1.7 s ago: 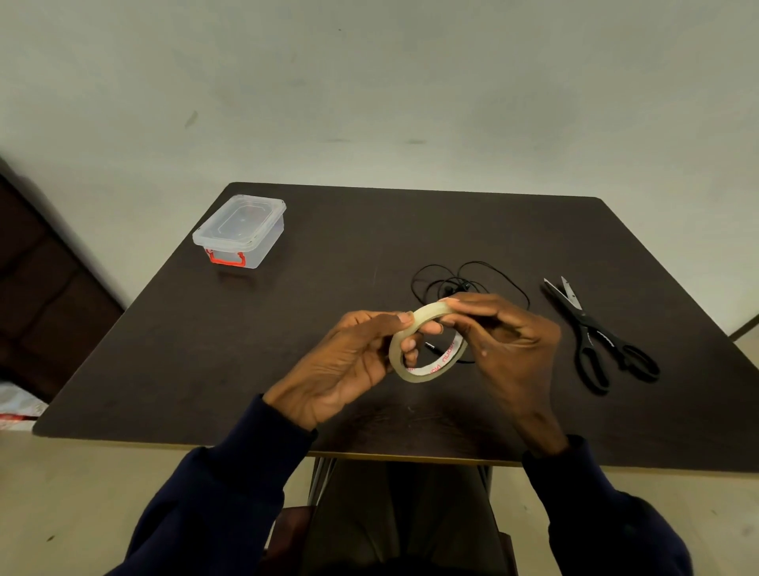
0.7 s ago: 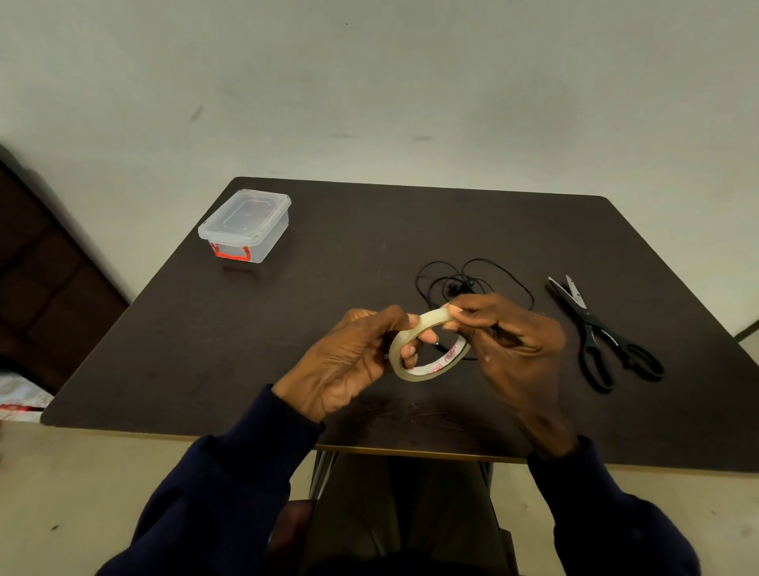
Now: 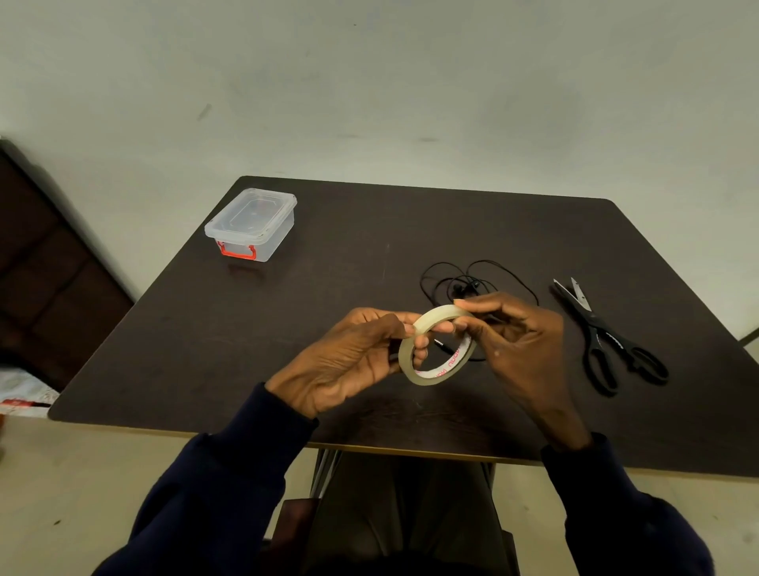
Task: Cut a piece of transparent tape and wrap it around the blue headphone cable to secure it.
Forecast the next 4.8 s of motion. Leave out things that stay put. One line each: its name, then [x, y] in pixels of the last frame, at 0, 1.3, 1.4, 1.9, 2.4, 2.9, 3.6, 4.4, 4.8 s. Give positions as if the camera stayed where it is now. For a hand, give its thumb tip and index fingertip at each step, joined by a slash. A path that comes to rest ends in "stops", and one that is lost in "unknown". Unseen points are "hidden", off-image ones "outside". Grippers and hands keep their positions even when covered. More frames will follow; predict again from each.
roll of transparent tape: [436, 346] [429, 325] [417, 336] [420, 356] [426, 351] [425, 339] [413, 350] [421, 341] [422, 334]
left hand: [414, 332]/[439, 332] [409, 312]/[432, 310] [405, 311]/[425, 321] [404, 326]/[428, 339] [408, 337]/[436, 326] [401, 322]/[426, 311] [397, 330]/[422, 330] [395, 333]/[420, 316] [394, 322]/[416, 311]
right hand: [459, 322]/[459, 299] [454, 314]/[458, 294] [444, 322]/[449, 275] [442, 319]/[431, 307] [454, 314]/[449, 298] [456, 318]/[450, 306] [442, 322]/[433, 306] [456, 325]/[452, 311] [452, 328]/[445, 321]

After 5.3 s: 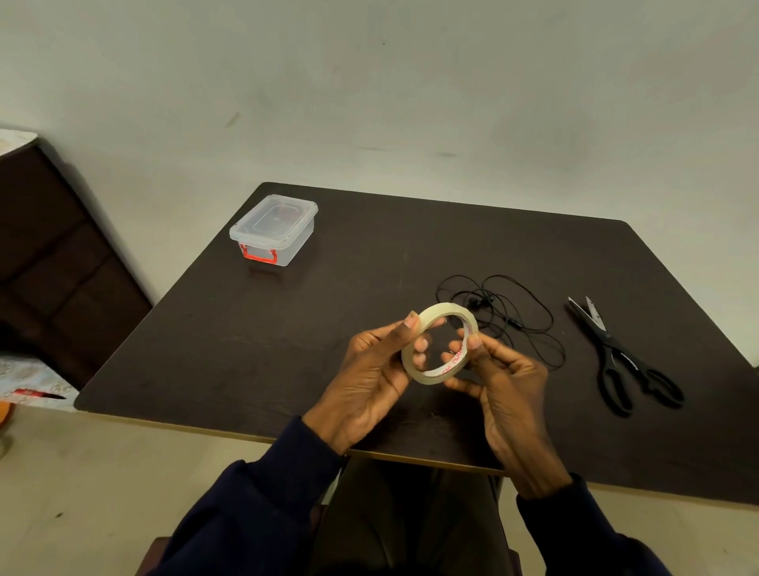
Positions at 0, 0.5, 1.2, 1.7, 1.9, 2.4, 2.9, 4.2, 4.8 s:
roll of transparent tape: [439, 343] [439, 345] [438, 345] [449, 342] [447, 343] [438, 329] [432, 327] [444, 326] [433, 349]
left hand: [413, 322]/[437, 325] [414, 338]/[435, 331] [421, 331]/[438, 333] [416, 336]/[432, 312] [421, 344]/[419, 288] [412, 328]/[416, 315] [410, 327]/[401, 311] [413, 312]/[418, 302] [413, 341]/[430, 349]
right hand: [471, 339]/[463, 331] [469, 340]/[461, 332] [468, 343]/[464, 331] [477, 329]/[471, 317] [465, 323]/[456, 311] [463, 326]/[455, 309] [461, 327]/[459, 307] [469, 327]/[466, 304] [465, 329]/[454, 312]

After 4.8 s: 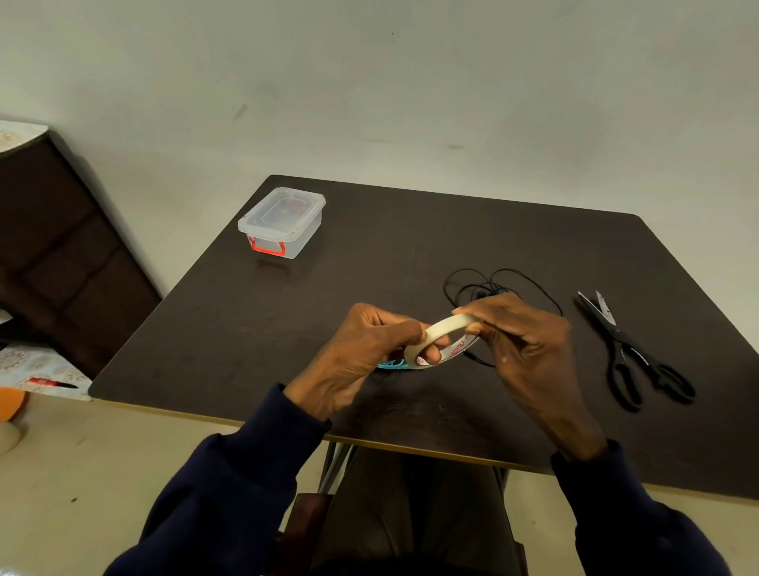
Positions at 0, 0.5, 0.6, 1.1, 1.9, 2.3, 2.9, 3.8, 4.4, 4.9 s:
roll of transparent tape: [442, 341] [453, 341] [457, 338] [447, 362] [477, 352] [485, 354] [483, 351] [459, 347] [454, 329] [452, 324]
black-handled scissors: [625, 350] [625, 350] [625, 350] [625, 350] [625, 350] [625, 350] [625, 350] [625, 350] [581, 335] [594, 341]
left hand: [422, 333]/[439, 342] [416, 347]/[444, 338] [422, 337]/[441, 315] [427, 329]/[431, 320] [426, 296]/[431, 285] [452, 325]/[456, 310] [456, 283]/[459, 293] [480, 265]/[468, 289] [468, 286]/[458, 278] [462, 272]/[455, 270]
right hand: [474, 321]/[463, 305] [483, 318]/[472, 306] [487, 316]/[478, 302] [474, 337]/[462, 317] [493, 335]/[477, 342] [498, 335]/[481, 341] [487, 351]/[472, 359] [596, 344]/[626, 347] [572, 342]/[580, 331] [568, 358]/[589, 351]

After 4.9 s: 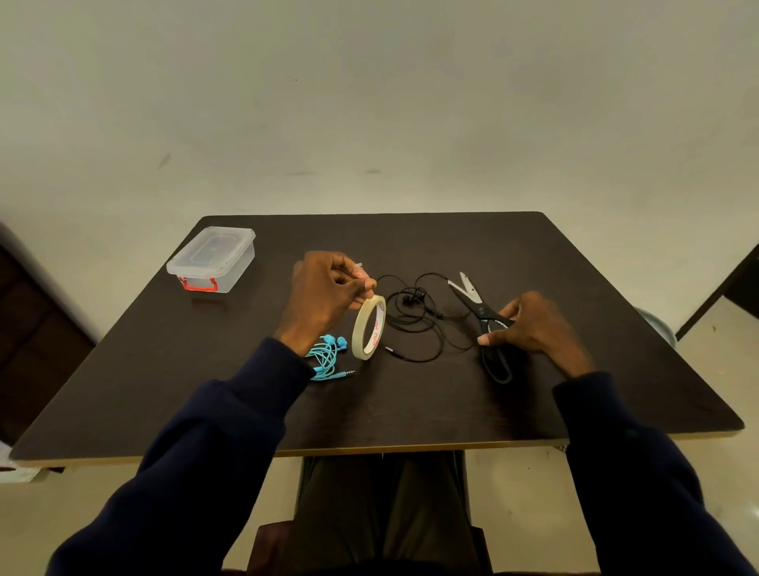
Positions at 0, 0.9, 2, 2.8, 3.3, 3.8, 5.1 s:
roll of transparent tape: [369, 328] [353, 323] [353, 317] [351, 323] [349, 323] [347, 318] [381, 313]
black-handled scissors: [491, 323] [436, 313] [393, 326] [393, 323] [398, 325] [394, 339] [490, 316]
small piece of transparent tape: hidden hidden hidden hidden hidden [325, 255] [369, 252]
left hand: [370, 281]/[364, 280] [353, 272]/[350, 272] [357, 273]/[355, 270] [351, 276]/[349, 276] [350, 274]/[350, 274] [340, 267]/[337, 268] [382, 264]/[381, 262]
right hand: [480, 343]/[496, 334] [430, 320]/[428, 320] [396, 322]/[378, 334] [396, 318]/[374, 329] [398, 325]/[374, 333] [401, 346]/[372, 346] [497, 327]/[512, 323]

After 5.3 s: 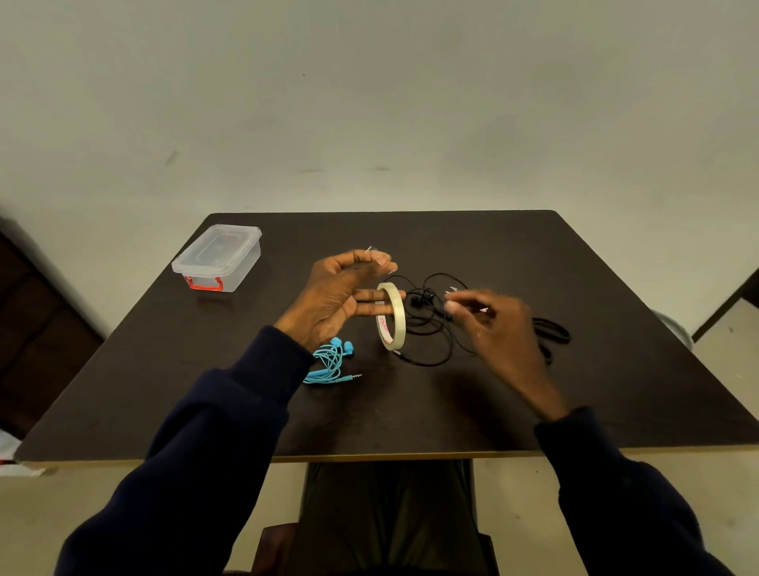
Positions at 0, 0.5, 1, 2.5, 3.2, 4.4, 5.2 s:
roll of transparent tape: [390, 316] [450, 296] [518, 302] [512, 302] [536, 299] [519, 297] [519, 297]
black-handled scissors: [508, 323] [508, 323] [508, 323] [508, 323] [526, 307] [526, 315] [526, 315]
small piece of transparent tape: [375, 253] [361, 263] [358, 272] [351, 279] [383, 267] [397, 281] [335, 305]
left hand: [388, 265]/[388, 265] [372, 275]/[376, 275] [370, 281]/[372, 283] [365, 289]/[365, 290] [395, 276]/[393, 276] [390, 278]/[399, 285] [331, 303]/[336, 300]
right hand: [451, 308]/[450, 297] [443, 320]/[451, 290] [503, 325]/[509, 301] [501, 319]/[503, 298] [514, 301]/[530, 304] [452, 287]/[452, 283] [348, 308]/[350, 307]

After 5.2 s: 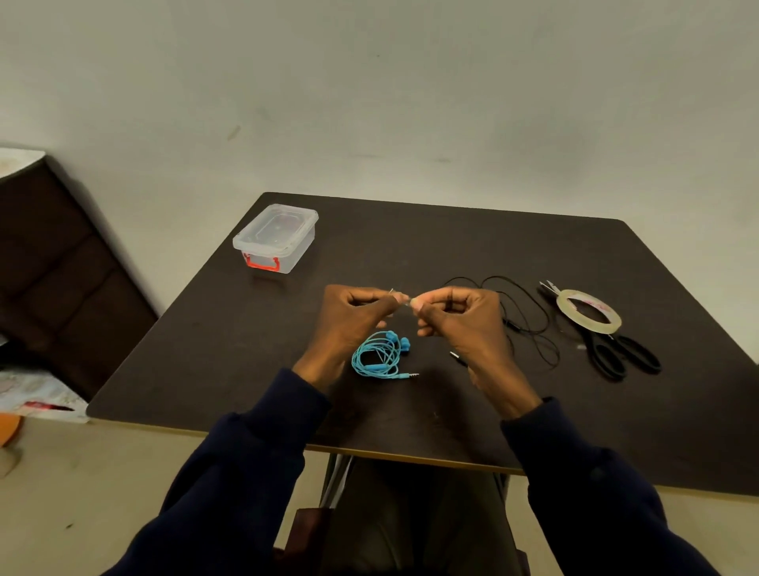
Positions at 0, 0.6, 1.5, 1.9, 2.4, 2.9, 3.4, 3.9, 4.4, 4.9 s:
coiled blue earphones: [381, 355] [381, 355] [381, 355] [381, 355] [381, 353] [388, 351] [389, 348] [394, 352] [397, 356] [405, 358]
small piece of transparent tape: [403, 299] [389, 313] [394, 305] [395, 321] [398, 323] [393, 331] [387, 332] [388, 330] [392, 332] [399, 328]
left hand: [400, 297]/[404, 295] [376, 311]/[375, 306] [382, 306]/[384, 300] [376, 351]/[355, 343] [366, 350]/[350, 329] [380, 343]/[379, 344] [370, 332]/[387, 328] [387, 344]/[396, 327] [399, 339]/[403, 335] [403, 351]/[397, 316]
right hand: [416, 304]/[417, 303] [397, 309]/[403, 308] [403, 308]/[415, 304] [394, 317]/[408, 312] [397, 320]/[410, 316] [395, 329]/[405, 324] [393, 334]/[396, 326] [397, 331]/[395, 329] [396, 331]/[400, 321] [400, 322]/[399, 316]

